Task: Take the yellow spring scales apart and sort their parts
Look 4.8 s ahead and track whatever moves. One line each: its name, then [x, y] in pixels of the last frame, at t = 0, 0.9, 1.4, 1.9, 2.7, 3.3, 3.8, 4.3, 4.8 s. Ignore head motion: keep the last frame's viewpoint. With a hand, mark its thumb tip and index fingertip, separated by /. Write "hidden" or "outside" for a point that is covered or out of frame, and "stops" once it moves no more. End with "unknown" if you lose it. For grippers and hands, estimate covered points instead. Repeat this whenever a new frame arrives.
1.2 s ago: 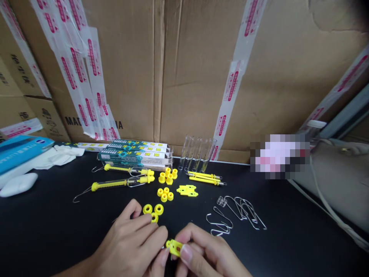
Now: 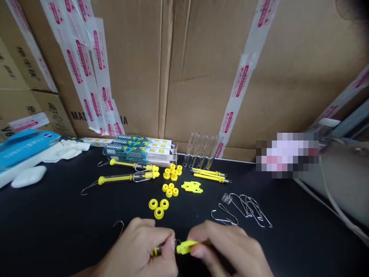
flat yellow slotted plate: hidden [184, 245] [186, 248] [216, 188] [190, 192] stops
yellow rod with spring: [157, 250] [168, 245] [171, 255] [164, 255] [175, 229] [170, 233] [181, 206] [184, 222] [196, 223]
metal wire hook: [119, 225] hidden hidden hidden [112, 225] [111, 235] [148, 217] [158, 213] [167, 209]
yellow ring end cap: hidden hidden hidden [162, 257] [168, 241] [171, 233] [161, 211] [164, 218] [183, 215]
left hand: [172, 240]/[154, 261] [179, 234]/[154, 252] [180, 242]/[154, 255] [178, 227]/[163, 269] [172, 241]/[181, 223] [166, 233]/[181, 228] [168, 216]/[170, 209] [171, 222]/[175, 215] [165, 205]/[174, 201]

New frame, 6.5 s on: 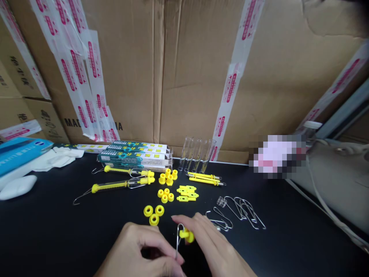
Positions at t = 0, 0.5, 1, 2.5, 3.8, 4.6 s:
yellow rod with spring: [186, 235] [183, 250] hidden outside [232, 211] [199, 240]
metal wire hook: [178, 240] [176, 249] hidden outside [208, 218] [220, 225]
yellow ring end cap: [190, 236] hidden hidden hidden [235, 215] [202, 241]
left hand: [179, 264]/[181, 265] [182, 238]/[175, 262] [201, 276]/[186, 263] [197, 242]/[169, 261] [184, 211]/[172, 251] [196, 231]/[190, 231]
right hand: [179, 270]/[172, 223] [171, 271]/[183, 255] outside/[187, 268] outside [208, 220]/[216, 229] [206, 256]/[183, 206]

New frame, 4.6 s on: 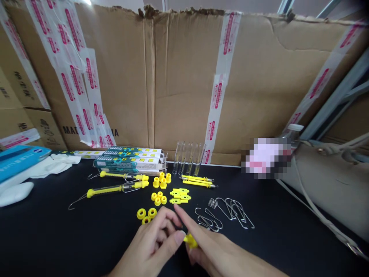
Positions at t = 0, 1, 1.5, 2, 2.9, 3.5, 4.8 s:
yellow rod with spring: [188, 240] [192, 261] [177, 246] [188, 216] [200, 185] [200, 178] [204, 187]
yellow ring end cap: [192, 242] [172, 240] [155, 222] stops
left hand: [183, 230]/[180, 232] [151, 220]/[146, 213] [149, 235]/[151, 206] [148, 227]/[150, 204] [131, 189]/[133, 179] [127, 187]/[129, 180] [130, 188]/[136, 179]
right hand: [194, 255]/[173, 207] [175, 241]/[167, 230] [168, 232]/[158, 220] [202, 199]/[187, 184] [205, 186]/[199, 177] [215, 174]/[208, 177] [203, 183]/[202, 182]

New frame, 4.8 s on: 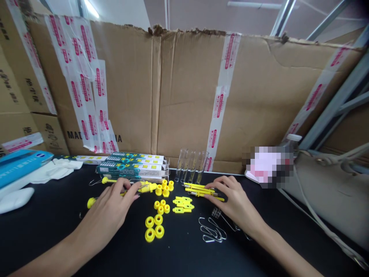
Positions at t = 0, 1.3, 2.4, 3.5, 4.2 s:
yellow and clear spring scale: [122, 195] [142, 247] [143, 245] [145, 242] [143, 242]
small yellow adjusting nut: [155, 187] [188, 246] [187, 245] [188, 243] [187, 246]
left hand: [134, 196]/[139, 186] [145, 245]/[161, 238] [152, 241]/[167, 237] [154, 246]/[164, 233] [154, 248]/[166, 237]
right hand: [207, 192]/[206, 191] [181, 238]/[189, 253] [183, 247]/[189, 251] [182, 267]/[188, 240] [182, 236]/[187, 246]

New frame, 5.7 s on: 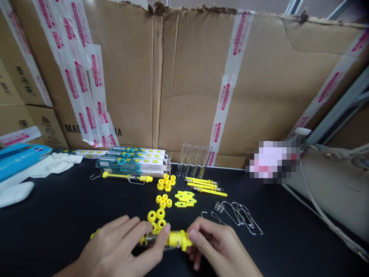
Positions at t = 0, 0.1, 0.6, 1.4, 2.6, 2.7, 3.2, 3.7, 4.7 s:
yellow and clear spring scale: [145, 239] [144, 240] [144, 238] [144, 236] [144, 233] [143, 234] [141, 233] [148, 254] [142, 233]
small yellow adjusting nut: [189, 240] [188, 241] [189, 241] [189, 238] [189, 234] [189, 235] [192, 230] [190, 220] [167, 203]
left hand: [148, 240]/[167, 233] [149, 241]/[168, 234] [149, 240]/[167, 232] [150, 234]/[167, 228] [149, 233]/[168, 227] [148, 232]/[167, 227] [154, 232]/[168, 223] [158, 248]/[172, 250] [155, 233]/[165, 223]
right hand: [183, 232]/[185, 242] [181, 239]/[188, 246] [184, 241]/[190, 246] [184, 231]/[183, 235] [180, 242]/[183, 225] [178, 253]/[180, 230] [185, 239]/[186, 226] [194, 218]/[182, 210] [170, 199]/[164, 201]

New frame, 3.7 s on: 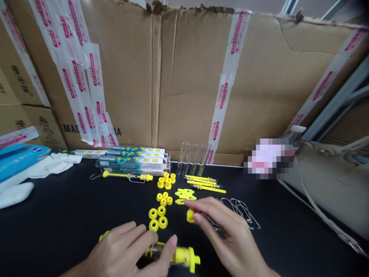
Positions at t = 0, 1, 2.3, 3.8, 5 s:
yellow and clear spring scale: [151, 249] [145, 230] [157, 238] [153, 232] [152, 240]
small yellow adjusting nut: [191, 216] [168, 201] stops
left hand: [161, 243]/[174, 245] [157, 229]/[167, 220] [163, 240]/[168, 219] [157, 237]/[172, 225] unknown
right hand: [195, 215]/[183, 207] [171, 197]/[165, 199] [172, 231]/[192, 241] [180, 228]/[198, 244] [180, 238]/[215, 250]

